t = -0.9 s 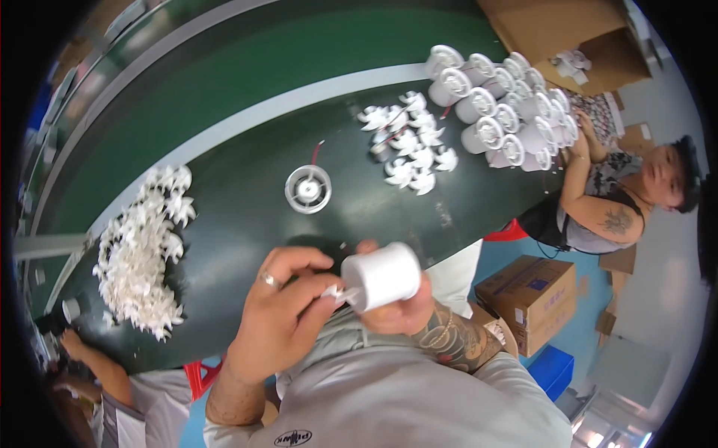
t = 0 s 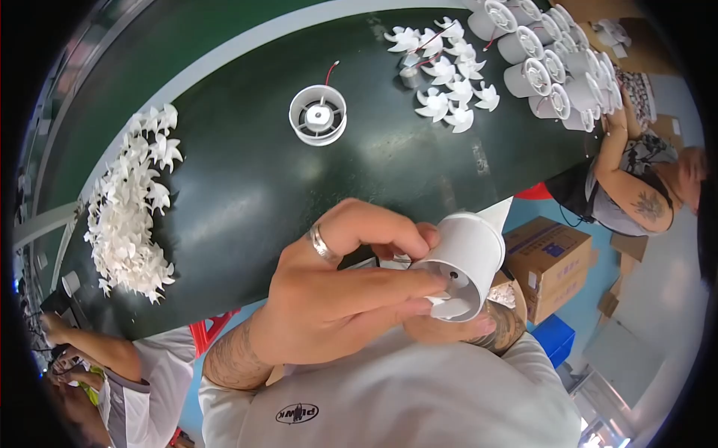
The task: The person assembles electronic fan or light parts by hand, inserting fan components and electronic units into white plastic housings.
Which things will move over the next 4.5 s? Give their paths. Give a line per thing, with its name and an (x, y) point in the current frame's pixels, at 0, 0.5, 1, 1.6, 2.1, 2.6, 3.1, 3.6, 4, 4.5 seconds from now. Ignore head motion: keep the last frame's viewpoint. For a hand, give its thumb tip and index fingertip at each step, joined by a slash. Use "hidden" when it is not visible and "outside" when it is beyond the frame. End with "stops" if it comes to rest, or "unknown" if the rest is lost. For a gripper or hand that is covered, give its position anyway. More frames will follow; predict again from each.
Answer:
white cylindrical fan housing: (461, 267) (448, 278) (454, 275) (455, 256) (449, 241) (426, 241) (407, 263) (315, 233) (279, 214) (269, 203)
small white plastic fan blade: (439, 295) (432, 304) hidden hidden hidden (376, 267) (402, 280) (311, 234) (277, 219) (282, 207)
left hand: (416, 307)/(434, 281) (416, 312)/(415, 294) (408, 313)/(389, 303) (398, 317)/(358, 307) (387, 314)/(357, 285) (366, 285)/(349, 258) (390, 277)/(373, 226) (345, 252)/(301, 199) (298, 238)/(278, 202) (296, 205)/(284, 172)
right hand: (469, 234)/(426, 232) (459, 243)/(423, 249) (470, 280)/(413, 281) (453, 226)/(428, 236) (448, 235)/(423, 223) (419, 216)/(361, 235) (397, 232)/(371, 252) (357, 257)/(332, 252) (317, 227)/(302, 214) (288, 205)/(288, 189)

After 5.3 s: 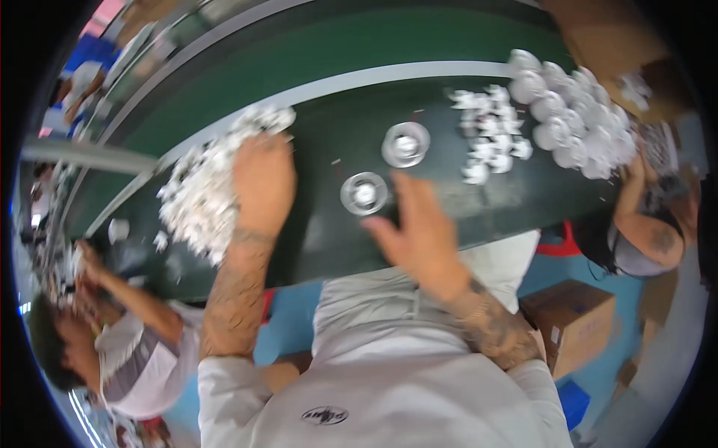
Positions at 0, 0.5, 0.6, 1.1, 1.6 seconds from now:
white cylindrical fan housing: (365, 193) (378, 220) (379, 222) (398, 224) (443, 246)
left hand: (277, 155)/(273, 151) (350, 231)/(337, 182) (368, 236)/(360, 186) (365, 192)/(400, 194) (411, 215)/(439, 222)
right hand: (375, 218)/(393, 181) (369, 245)/(377, 197) (374, 251)/(375, 202) (397, 248)/(405, 210) (438, 267)/(455, 230)

